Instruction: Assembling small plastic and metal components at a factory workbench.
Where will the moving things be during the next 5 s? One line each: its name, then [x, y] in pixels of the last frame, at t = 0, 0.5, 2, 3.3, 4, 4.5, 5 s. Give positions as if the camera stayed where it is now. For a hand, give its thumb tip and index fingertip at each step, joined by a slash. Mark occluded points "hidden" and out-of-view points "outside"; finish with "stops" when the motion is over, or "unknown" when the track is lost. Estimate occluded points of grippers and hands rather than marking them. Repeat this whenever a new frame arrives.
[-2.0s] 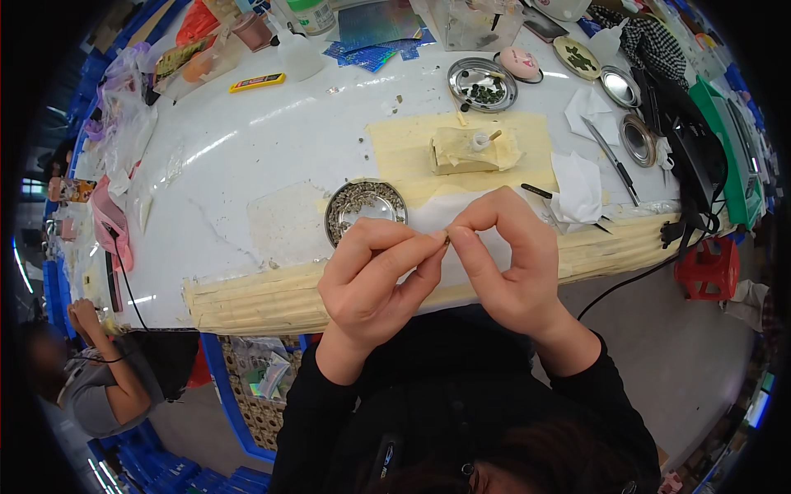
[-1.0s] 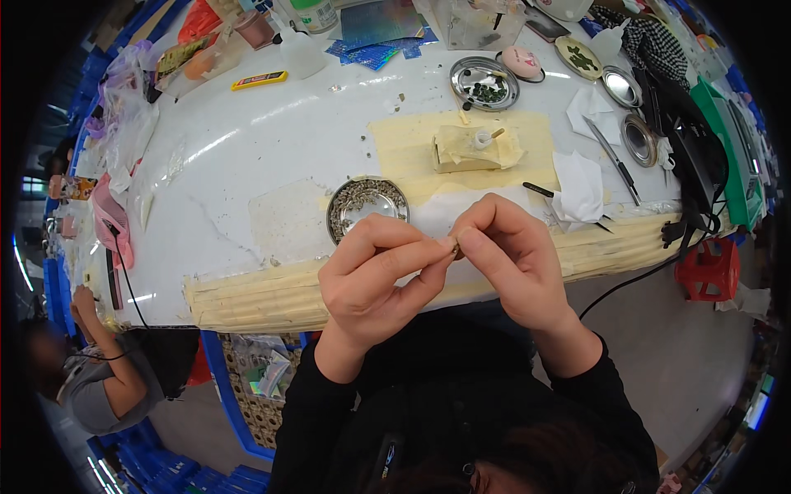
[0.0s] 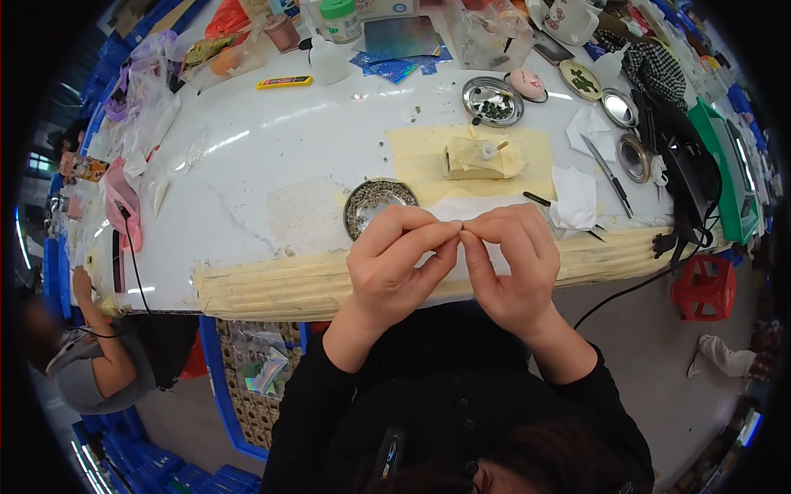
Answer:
small metal component: [462, 227] [468, 239] [467, 252] [468, 254] [468, 256] [472, 247] [469, 243]
left hand: [450, 235]/[455, 224] [455, 244]/[462, 234] [453, 254]/[459, 239] [450, 258]/[459, 242] [453, 263]/[461, 247] [454, 248]/[464, 233] [453, 248]/[461, 234]
right hand: [466, 228]/[477, 229] [477, 240]/[469, 240] [477, 239]/[462, 250] [482, 243]/[465, 251] [482, 244]/[466, 254] [478, 247]/[477, 242] [468, 247]/[474, 242]

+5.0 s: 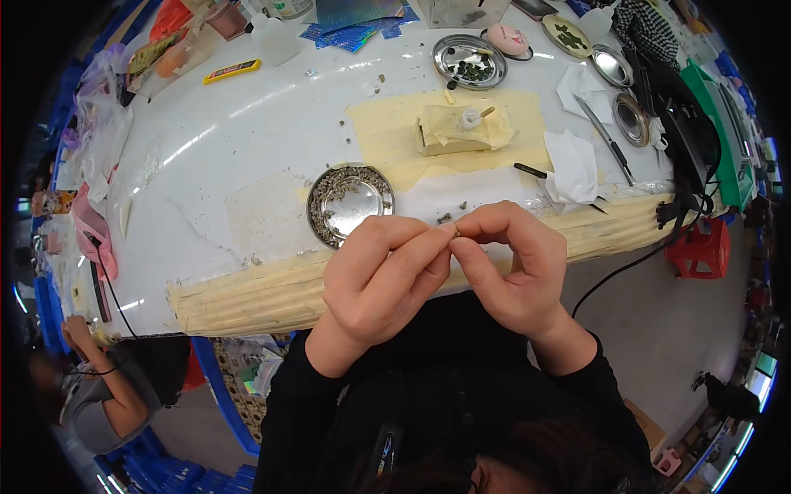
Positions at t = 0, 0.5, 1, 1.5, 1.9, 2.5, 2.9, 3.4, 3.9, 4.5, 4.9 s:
small metal component: [456, 233] [457, 240] [463, 234] [467, 246] [459, 231] [463, 247] [458, 230] [468, 245] [455, 231] [467, 245] [457, 244]
left hand: [437, 240]/[445, 225] [443, 246]/[450, 227] [437, 239]/[448, 225] [445, 250]/[455, 236] [438, 236]/[445, 222] [444, 250]/[452, 237] [440, 236]/[447, 222] [445, 255]/[453, 242] [438, 237]/[446, 223] [445, 249]/[453, 236] [439, 248]/[444, 233]
right hand: [455, 238]/[462, 231] [470, 232]/[456, 238] [465, 232]/[469, 230] [475, 228]/[457, 241] [463, 232]/[472, 225] [472, 231]/[459, 247] [461, 232]/[471, 225] [472, 235]/[459, 232] [461, 232]/[469, 225] [471, 231]/[465, 242] [469, 233]/[451, 245]

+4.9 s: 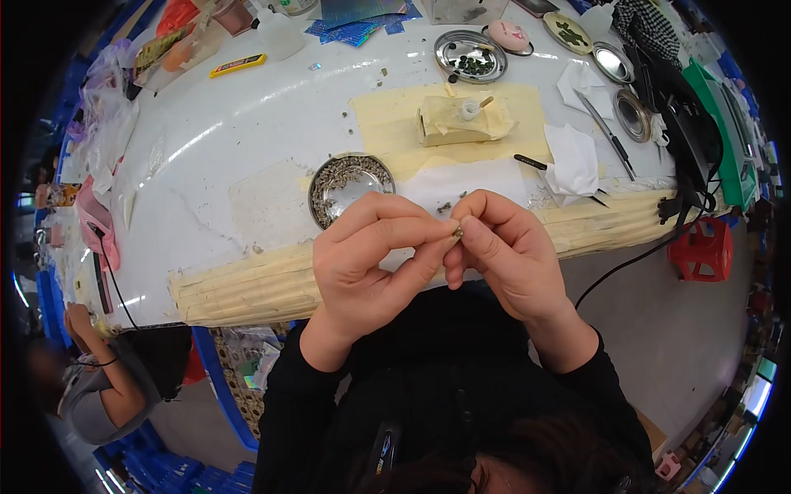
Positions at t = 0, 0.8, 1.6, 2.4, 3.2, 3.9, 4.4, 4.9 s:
small metal component: [457, 231] [462, 213] [461, 218] [463, 226] [463, 218] [477, 214] [469, 215] [468, 215]
left hand: [440, 236]/[444, 220] [441, 226]/[449, 207] [442, 228]/[451, 210] [441, 227]/[450, 211] [443, 224]/[450, 210] [455, 232]/[462, 213] [447, 227]/[452, 210] [449, 233]/[453, 211]
right hand: [469, 220]/[451, 233] [468, 213]/[472, 209] [462, 216]/[471, 215] [465, 230]/[453, 219] [464, 220]/[465, 221] [478, 216]/[481, 212] [477, 213]/[471, 213] [472, 221]/[471, 216]

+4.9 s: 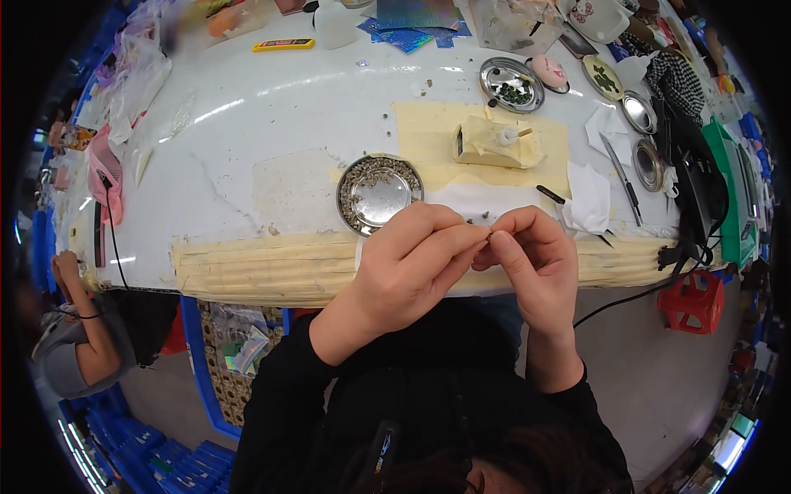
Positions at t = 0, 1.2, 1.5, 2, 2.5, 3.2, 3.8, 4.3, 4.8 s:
small metal component: [489, 233] [494, 243] [486, 233] [491, 239] [495, 242] [490, 244] [487, 279] [487, 241] [483, 233]
left hand: [468, 247]/[478, 227] [468, 255]/[485, 236] [467, 240]/[475, 224] [472, 244]/[481, 229] [471, 252]/[485, 234] [469, 249]/[484, 234] [471, 282]/[485, 266] [464, 242]/[478, 231] [467, 237]/[471, 227]
right hand: [492, 240]/[491, 235] [491, 256]/[500, 244] [486, 238]/[496, 231] [495, 242]/[493, 240] [491, 252]/[493, 242] [495, 244]/[488, 245] [495, 267]/[478, 264] [485, 250]/[496, 241] [486, 245]/[492, 230]

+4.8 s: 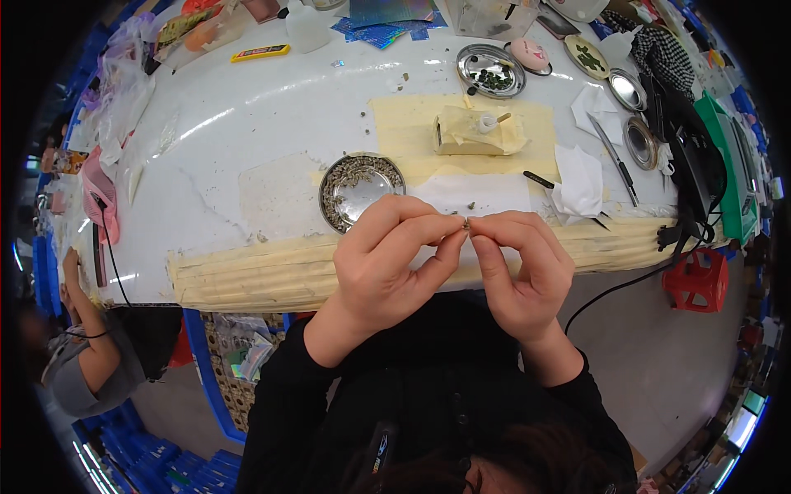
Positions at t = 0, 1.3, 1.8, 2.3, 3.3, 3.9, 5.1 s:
small metal component: [467, 225] [446, 218] [442, 224] [442, 224] [442, 224] hidden hidden
small metal component: hidden hidden hidden hidden hidden [446, 230] [465, 243]
left hand: [452, 230]/[453, 219] [431, 230]/[435, 220] [341, 216]/[339, 202] [389, 200]/[389, 190] [419, 228]/[432, 211] [441, 245]/[438, 213] [448, 247]/[459, 228]
right hand: [472, 236]/[476, 221] [506, 228]/[511, 215] [509, 225]/[512, 215] [507, 223]/[510, 215] [460, 241]/[460, 222] [472, 246]/[452, 233] [476, 241]/[467, 242]

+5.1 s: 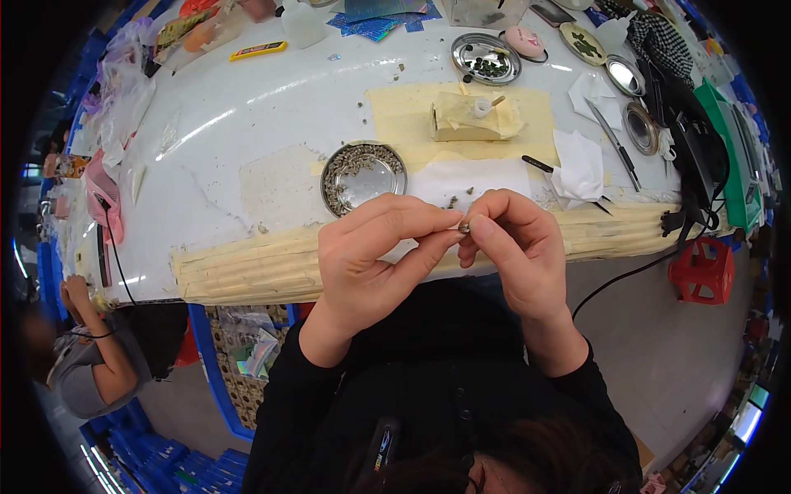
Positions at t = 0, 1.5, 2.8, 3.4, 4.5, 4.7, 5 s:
small metal component: [463, 227] [474, 216] [475, 226] [471, 223] [468, 216] [458, 209] [446, 201]
left hand: [447, 232]/[457, 211] [450, 226]/[456, 206] [461, 230]/[466, 214] [455, 231]/[458, 211] [451, 221]/[455, 205] [443, 216]/[446, 201] [431, 208]/[432, 193]
right hand: [475, 224]/[466, 226] [481, 215]/[474, 218] [483, 221]/[473, 231] [482, 217]/[470, 225] [484, 207]/[474, 207] [516, 173]/[510, 170] [515, 107]/[517, 101]

